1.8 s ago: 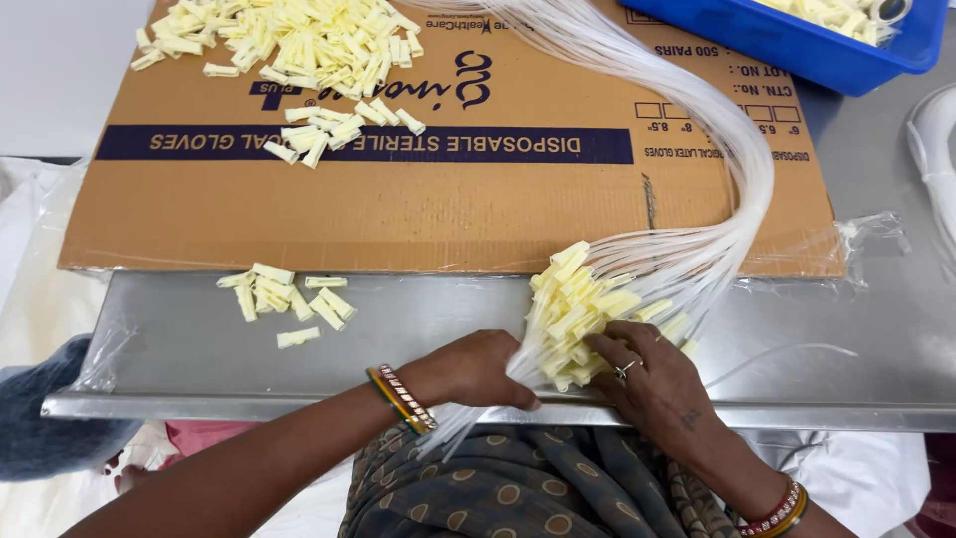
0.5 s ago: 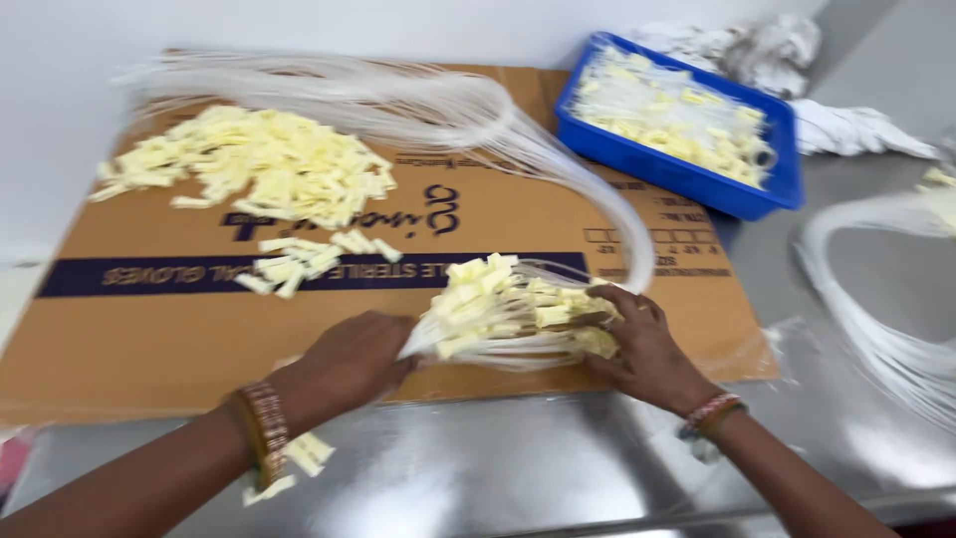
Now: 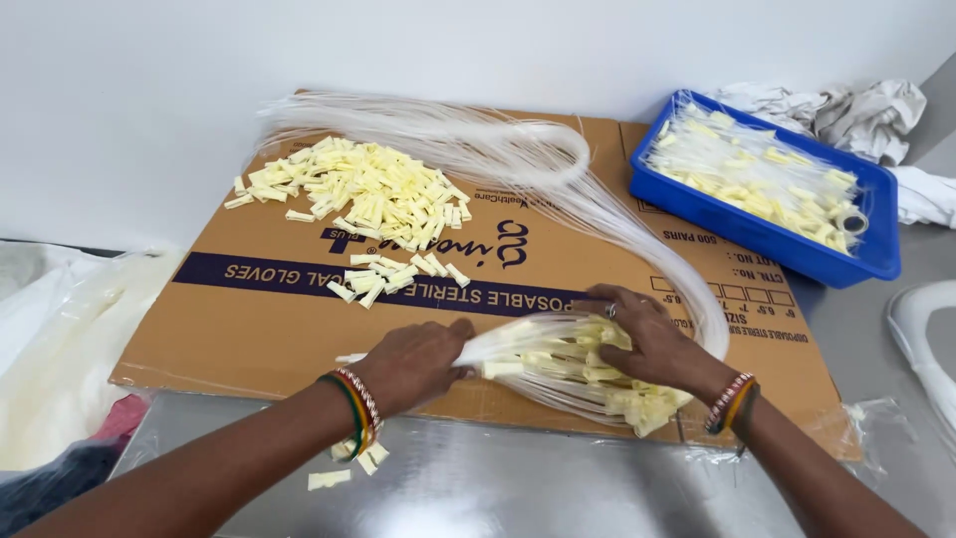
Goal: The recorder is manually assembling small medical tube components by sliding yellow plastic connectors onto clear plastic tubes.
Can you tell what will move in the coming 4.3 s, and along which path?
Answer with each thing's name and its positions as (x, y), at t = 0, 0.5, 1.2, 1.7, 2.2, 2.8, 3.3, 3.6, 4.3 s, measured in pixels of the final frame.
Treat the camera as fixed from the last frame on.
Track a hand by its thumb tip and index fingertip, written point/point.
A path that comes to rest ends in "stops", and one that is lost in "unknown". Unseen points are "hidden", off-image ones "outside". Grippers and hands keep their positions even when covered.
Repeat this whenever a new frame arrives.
bundle of clear tubes fitted with yellow connectors: (597, 371) (591, 364) (626, 366) (629, 400) (630, 404) (671, 336) (631, 329) (657, 337) (611, 327)
short clear tie tube: hidden hidden hidden hidden hidden hidden hidden outside (563, 398)
left hand: (475, 374)/(459, 345) (486, 379)/(468, 317) (483, 385)/(529, 293) (479, 357)/(542, 328) (468, 352)/(527, 321) (486, 350)/(518, 273) (538, 349)/(527, 331) (562, 344)/(556, 331) (548, 331)/(526, 308)
right hand: (598, 353)/(580, 306) (567, 364)/(560, 304) (529, 353)/(521, 314) (521, 374)/(508, 358) (536, 376)/(525, 351) (579, 338)/(570, 297) (657, 361)/(644, 325) outside (658, 475)/(671, 479)

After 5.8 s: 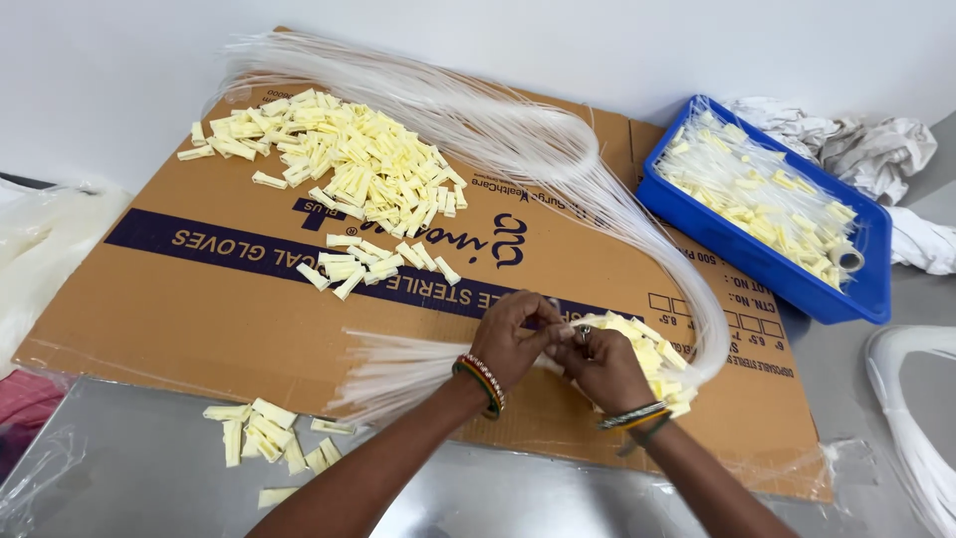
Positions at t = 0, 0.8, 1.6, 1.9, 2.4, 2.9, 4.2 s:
bundle of clear tubes fitted with yellow connectors: (642, 363) (639, 381) (677, 387) (670, 380) (670, 380) (670, 380) (652, 383)
short clear tie tube: (562, 336) (556, 341) (559, 340) (561, 354) (565, 354) (581, 342) (553, 375)
left hand: (568, 330)/(551, 328) (544, 351)/(545, 339) (553, 332)/(548, 344) (534, 316)/(515, 322) (568, 344)/(554, 330) (566, 356)/(549, 309) (516, 357)/(520, 360)
right hand: (551, 364)/(558, 375) (573, 347)/(573, 343) (570, 340)/(578, 358) (573, 375)/(583, 382) (568, 359)/(553, 347) (580, 350)/(581, 352) (657, 380)/(664, 370)

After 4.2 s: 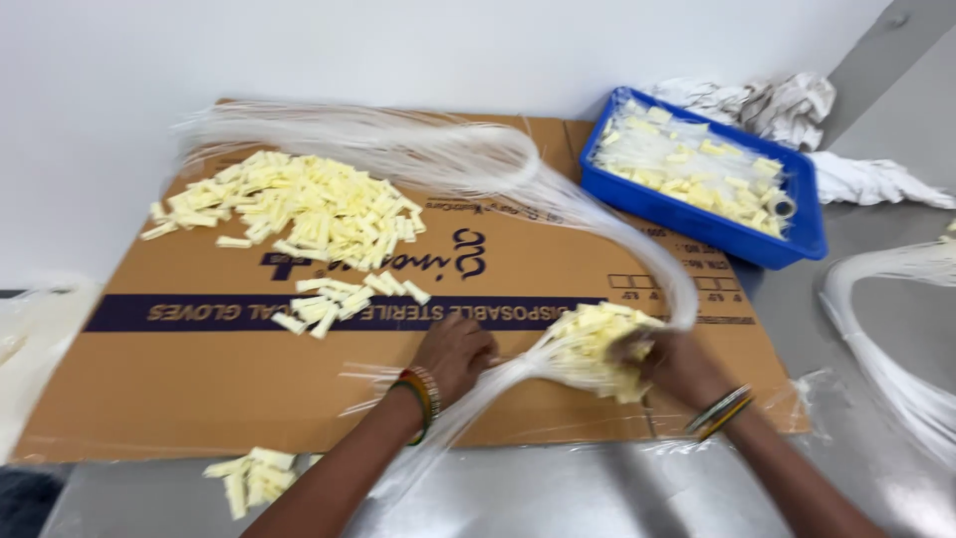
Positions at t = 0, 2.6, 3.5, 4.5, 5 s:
handful of yellow connectors: (257, 478) (363, 535) (332, 500) (401, 535) outside
left hand: (485, 354)/(490, 356) (419, 503)/(421, 469) (343, 524)/(320, 483) (396, 485)/(394, 463) outside
right hand: (620, 348)/(626, 338) outside (340, 497)/(332, 452) (481, 493)/(467, 471) (443, 537)/(442, 529)

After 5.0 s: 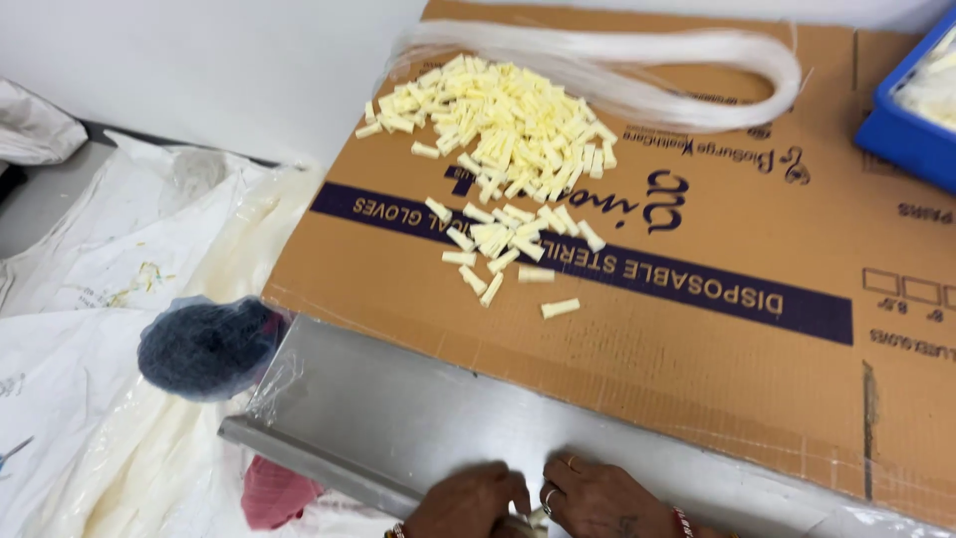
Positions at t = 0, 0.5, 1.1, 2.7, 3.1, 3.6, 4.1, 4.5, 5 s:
bundle of bare clear tubes: (710, 82) (710, 82) (710, 82) outside (923, 361) (841, 336) (804, 358) (797, 342) (797, 342)
large pile of yellow connectors: (508, 124) (508, 124) (492, 136) (483, 234) (483, 234) (455, 221) (468, 225) stops
handful of yellow connectors: (533, 517) (496, 235) (496, 235) hidden hidden hidden hidden hidden hidden
single clear plastic tube: hidden hidden hidden hidden hidden hidden hidden (650, 376) (607, 429)
left hand: (512, 532)/(511, 512) (468, 256)/(435, 192) (468, 107)/(460, 97) outside (770, 399)/(748, 332) (573, 258)/(572, 218) (500, 359)/(506, 351) (575, 376)/(584, 363) (561, 367)/(560, 333)
right hand: (561, 504)/(562, 496) (595, 201)/(615, 184) (526, 124)/(534, 108) outside outside (783, 327)/(782, 288) (756, 360)/(745, 345) (682, 395)/(673, 378) (630, 452)/(628, 435)

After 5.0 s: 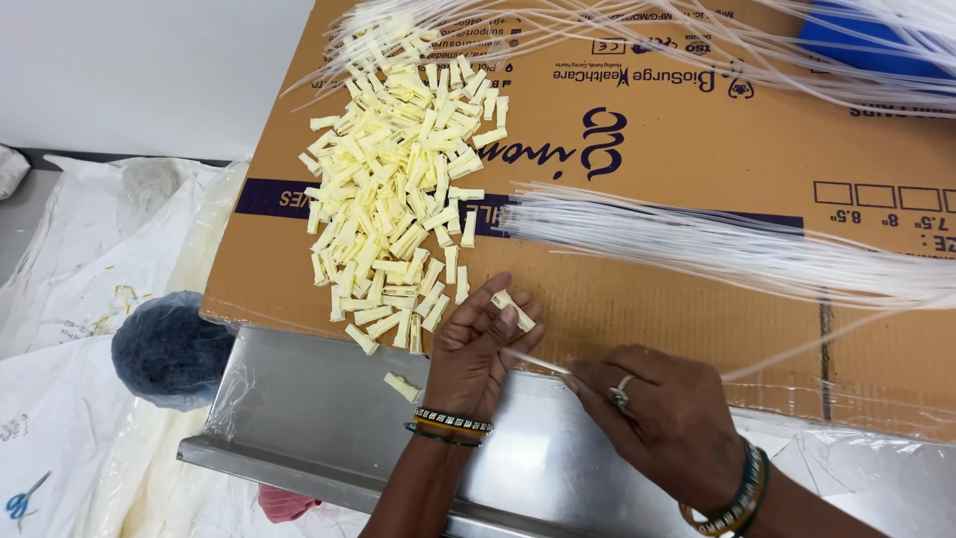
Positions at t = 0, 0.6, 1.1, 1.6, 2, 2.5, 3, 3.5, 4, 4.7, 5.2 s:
yellow plastic connector: (512, 309) (539, 322) (743, 406) stops
yellow plastic connector: hidden hidden hidden (518, 287) (533, 304) (534, 308) (536, 313) (538, 314) (634, 379) (723, 434) (723, 434)
single clear plastic tube: (560, 369) (590, 375) (614, 455) stops
single clear plastic tube: hidden hidden hidden hidden (570, 358) (621, 378) (622, 383) (632, 388) (669, 401) (619, 488) (619, 488)
left hand: (513, 314)/(511, 280) (542, 329)/(533, 293) (460, 301)/(478, 272) (509, 300)/(496, 292) (532, 311)/(530, 289) (540, 319)/(527, 272) (550, 318)/(533, 276) (553, 322)/(535, 278) (617, 369)/(632, 344) (456, 334)/(477, 316) (530, 309)/(538, 280)
right hand: (578, 388)/(574, 372) (603, 392)/(609, 381) (762, 375)/(759, 340) (726, 278)/(722, 266) (608, 389)/(605, 369) (644, 409)/(645, 393) (640, 412)/(642, 396) (645, 413)/(646, 397) (666, 413)/(658, 378) (741, 275)/(743, 276) (606, 378)/(603, 362)

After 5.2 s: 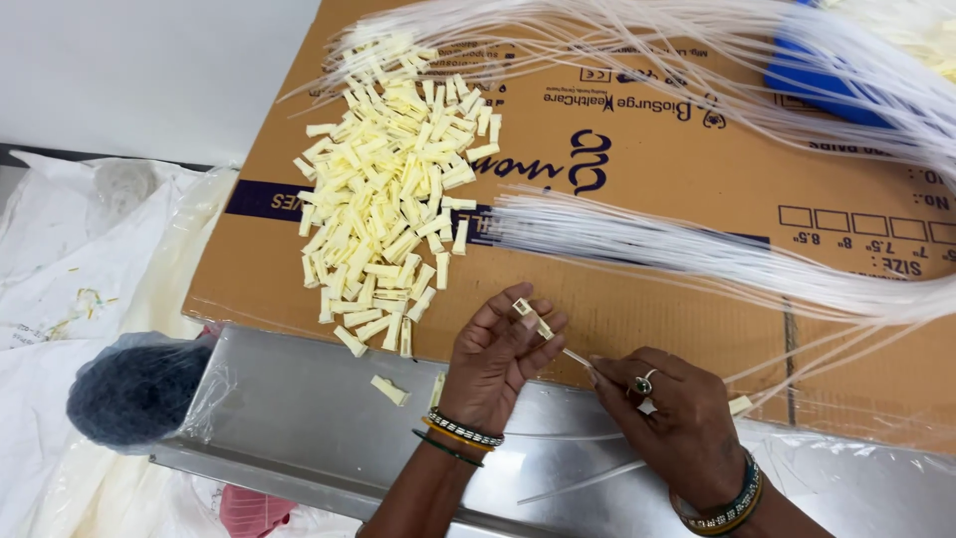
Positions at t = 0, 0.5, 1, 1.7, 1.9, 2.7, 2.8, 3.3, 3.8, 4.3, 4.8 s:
yellow plastic connector: (533, 318) (572, 330) (652, 372) (718, 379) stops
yellow plastic connector: hidden hidden hidden (477, 297) (473, 307) (507, 312) (537, 328) (692, 381) stops
yellow plastic connector: hidden hidden hidden (460, 249) (460, 249) (460, 249) (460, 249) (473, 270) (487, 290) (498, 310) (525, 326)
single clear plastic tube: (578, 359) (677, 341) (704, 383) (569, 410) stops
single clear plastic tube: hidden hidden hidden hidden (614, 300) (576, 362) (579, 366) (558, 430) stops
left hand: (524, 317)/(531, 290) (583, 342)/(569, 302) (623, 359)/(633, 336) (483, 309)/(471, 290) (482, 317)/(467, 301) (510, 313)/(504, 282) (550, 342)/(545, 310) (458, 262)/(479, 238) (505, 309)/(490, 279) (511, 304)/(496, 285) (536, 327)/(530, 305)
right hand: (597, 383)/(595, 368) (608, 369)/(615, 358) (674, 396)/(667, 367) (703, 303)/(700, 302) (683, 293)/(678, 285) (608, 388)/(606, 369) (601, 380)/(597, 359) (724, 319)/(721, 307) (682, 286)/(666, 262) (586, 377)/(589, 367) (589, 385)/(588, 369)

